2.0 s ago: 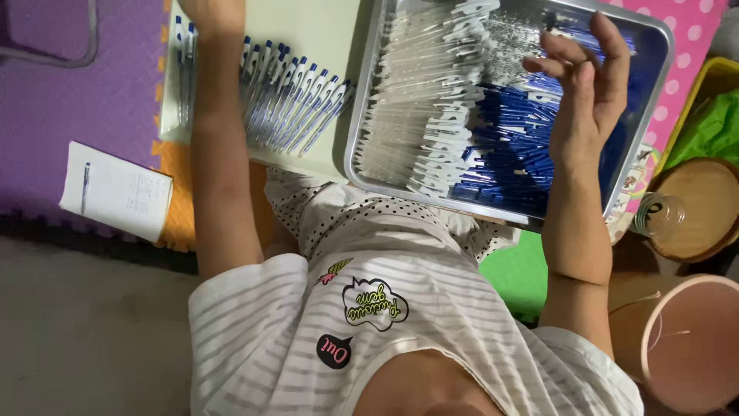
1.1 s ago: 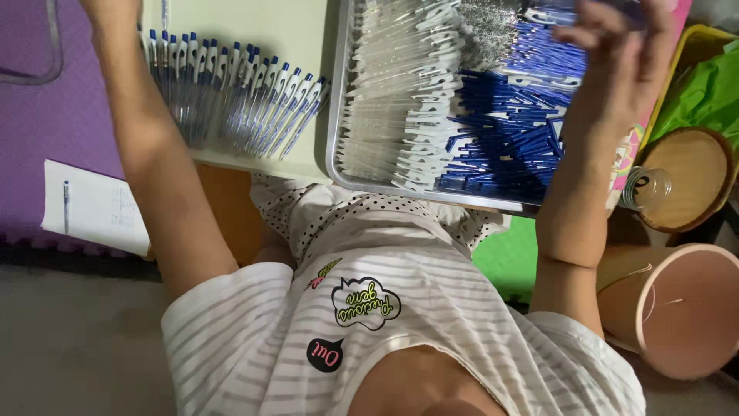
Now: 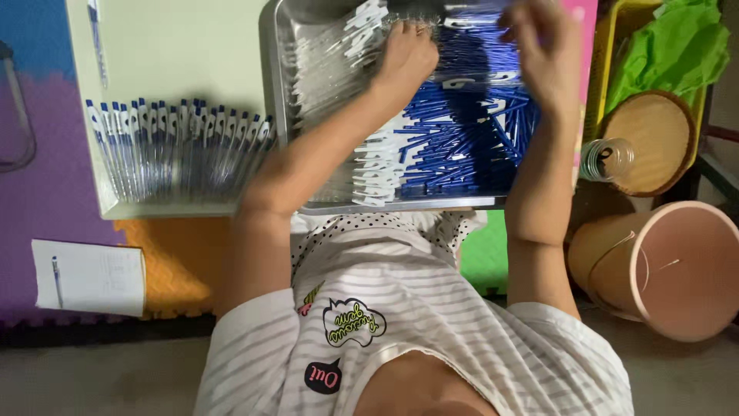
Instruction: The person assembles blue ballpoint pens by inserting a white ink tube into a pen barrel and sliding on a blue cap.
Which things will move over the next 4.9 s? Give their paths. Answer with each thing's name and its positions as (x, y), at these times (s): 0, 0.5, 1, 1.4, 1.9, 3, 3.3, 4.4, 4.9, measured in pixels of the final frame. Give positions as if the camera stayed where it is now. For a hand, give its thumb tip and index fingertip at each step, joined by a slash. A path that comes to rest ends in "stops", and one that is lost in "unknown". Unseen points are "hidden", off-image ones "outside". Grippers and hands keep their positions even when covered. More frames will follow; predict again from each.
thin blue ink refill: hidden (505, 42) (480, 43) (466, 28) hidden (488, 12) (472, 24) hidden hidden
small metal spring: hidden hidden (431, 33) (433, 34) (395, 15) (434, 32) (431, 39) hidden hidden
left hand: (415, 50)/(421, 48) (405, 48)/(435, 34) (424, 39)/(436, 30) (429, 50)/(431, 20) (398, 16)/(399, 7) (424, 47)/(429, 31) (428, 47)/(431, 35) (434, 113)/(436, 95) (379, 72)/(375, 50)
right hand: (516, 11)/(504, 21) (488, 57)/(484, 47) (474, 26)/(469, 21) (442, 30)/(449, 48) (461, 31)/(448, 20) (458, 27)/(457, 19) (440, 37)/(440, 32) unknown

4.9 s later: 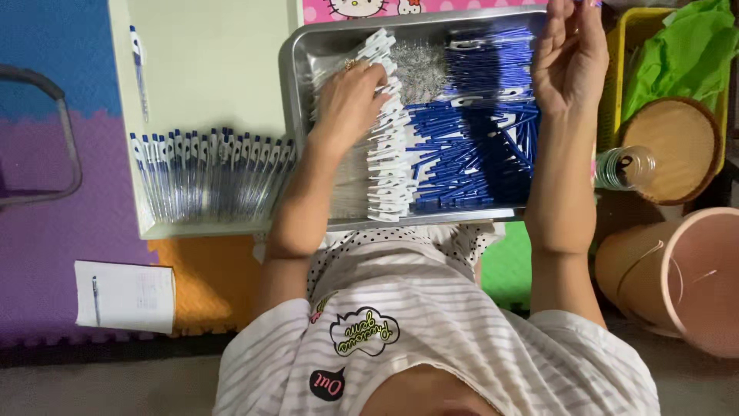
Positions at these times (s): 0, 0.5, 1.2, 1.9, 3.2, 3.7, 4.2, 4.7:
clear pen barrel with white clip: hidden (378, 90) (390, 78) (393, 84) (400, 75) (393, 67) (390, 68) (383, 71)
thin blue ink refill: hidden (560, 2) (487, 37) (473, 46) hidden hidden hidden hidden
blue pen plunger cap: hidden hidden hidden hidden hidden (493, 142) (447, 69) (422, 68)
small metal spring: hidden outside (451, 50) (436, 62) hidden hidden hidden hidden
left hand: (388, 99)/(383, 80) (407, 90)/(401, 85) (420, 79)/(412, 25) (417, 84)/(423, 56) (416, 69)/(412, 35) (411, 67)/(408, 38) (408, 67)/(392, 22) (410, 65)/(412, 61)
right hand: (588, 3)/outside (576, 5)/outside (502, 31)/(491, 28) (478, 43)/(472, 41) (493, 153)/(488, 151) (494, 152)/(492, 140) (434, 92)/(443, 73) (435, 76)/(437, 63)

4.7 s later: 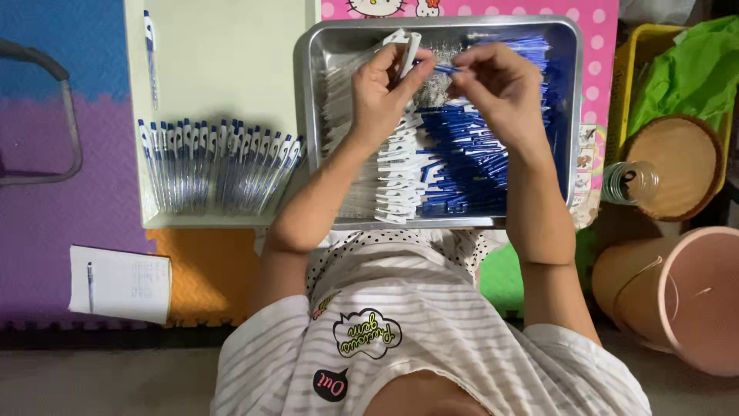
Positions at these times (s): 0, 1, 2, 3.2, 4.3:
clear pen barrel with white clip: (402, 69) (435, 96) (470, 158) (451, 148) (449, 156)
blue pen plunger cap: (441, 68) (506, 57) (543, 107) (484, 115) (485, 124)
left hand: (430, 65)/(432, 61) (454, 98)/(460, 64) (476, 170)/(507, 163) (456, 160)/(482, 153) (452, 173)/(484, 164)
right hand: (454, 77)/(457, 64) (526, 56)/(513, 40) (556, 104)/(540, 91) (494, 99)/(481, 106) (503, 120)/(486, 109)

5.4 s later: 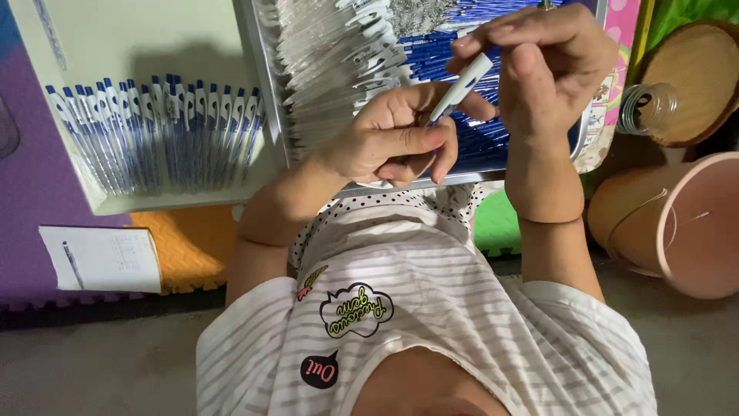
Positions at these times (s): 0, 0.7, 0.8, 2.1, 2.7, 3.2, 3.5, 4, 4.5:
clear pen barrel with white clip: (439, 113) (427, 69) (427, 69) (438, 92) (432, 65) (434, 63) (442, 81) (431, 58) (437, 55)
blue pen plunger cap: (486, 58) (454, 12) (452, 12) (475, 44) (463, 10) (467, 3) (487, 31) (477, 15) outside
left hand: (444, 133)/(487, 112) (434, 93)/(452, 48) (432, 92)/(449, 43) (451, 102)/(476, 81) (437, 80)/(457, 55) (439, 86)/(461, 68) (450, 92)/(469, 84) (442, 70)/(451, 66) (444, 76)/(445, 82)
right hand: (523, 50)/(506, 38) (418, 78)/outside (415, 77)/outside (478, 21)/(397, 6) (404, 71)/(394, 22) (414, 77)/(400, 5) (494, 0)/(400, 20) (483, 18)/outside (415, 57)/outside

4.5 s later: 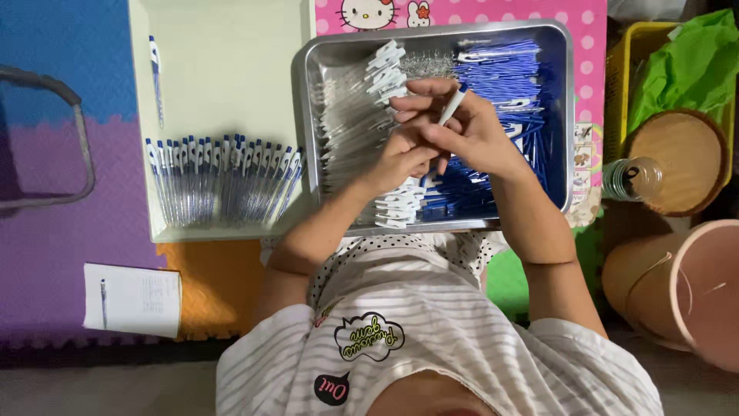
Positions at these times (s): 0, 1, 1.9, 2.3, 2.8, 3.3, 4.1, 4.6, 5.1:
clear pen barrel with white clip: (441, 125) (436, 122) (435, 122) (435, 113) (341, 56) (164, 70) (164, 83) stops
blue pen plunger cap: (462, 89) (458, 86) (455, 83) (457, 75) hidden hidden (159, 43) stops
left hand: (447, 140)/(448, 144) (442, 137)/(445, 133) (440, 130)/(442, 134) (437, 128)/(446, 115) (340, 72)/(347, 50) (169, 67)/(158, 55) (304, 48)/(310, 25) (420, 92)/(424, 76) (404, 73)/(420, 82)
right hand: (425, 126)/(415, 83) (416, 123)/(406, 85) (416, 127)/(410, 68) (414, 116)/(407, 70) (490, 61)/(470, 21) (463, 71)/(444, 31) (522, 44)/(504, 11) (553, 12)/(538, 5) (488, 91)/(490, 70)

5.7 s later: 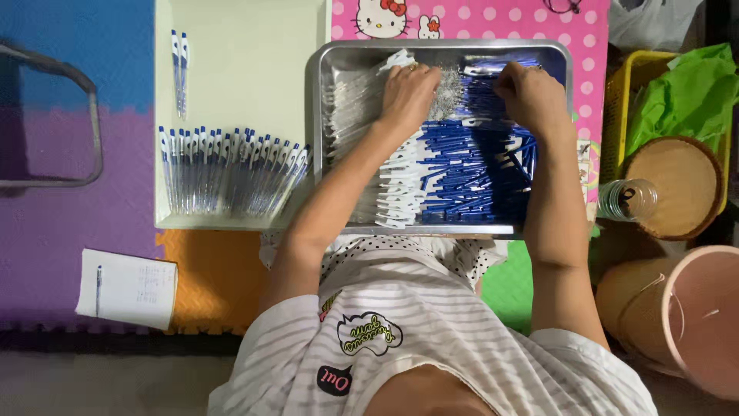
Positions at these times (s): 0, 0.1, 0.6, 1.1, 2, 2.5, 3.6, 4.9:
thin blue ink refill: hidden hidden (497, 68) (473, 94) (474, 91) (475, 89) (541, 38) (487, 63)
small metal spring: hidden hidden hidden (455, 90) (442, 70) (452, 82) (458, 77) (457, 73)
left hand: (426, 91)/(431, 91) (431, 96)/(433, 92) (449, 105)/(437, 100) (460, 92)/(452, 91) (440, 70)/(440, 71) (449, 86)/(448, 81) (455, 83)/(459, 74) (453, 82)/(457, 73)
right hand: (505, 91)/(506, 84) (506, 85)/(503, 80) (503, 77)/(493, 67) (450, 103)/(449, 99) (455, 101)/(453, 76) (476, 75)/(489, 36) (512, 46)/(500, 48) (467, 74)/(467, 57)

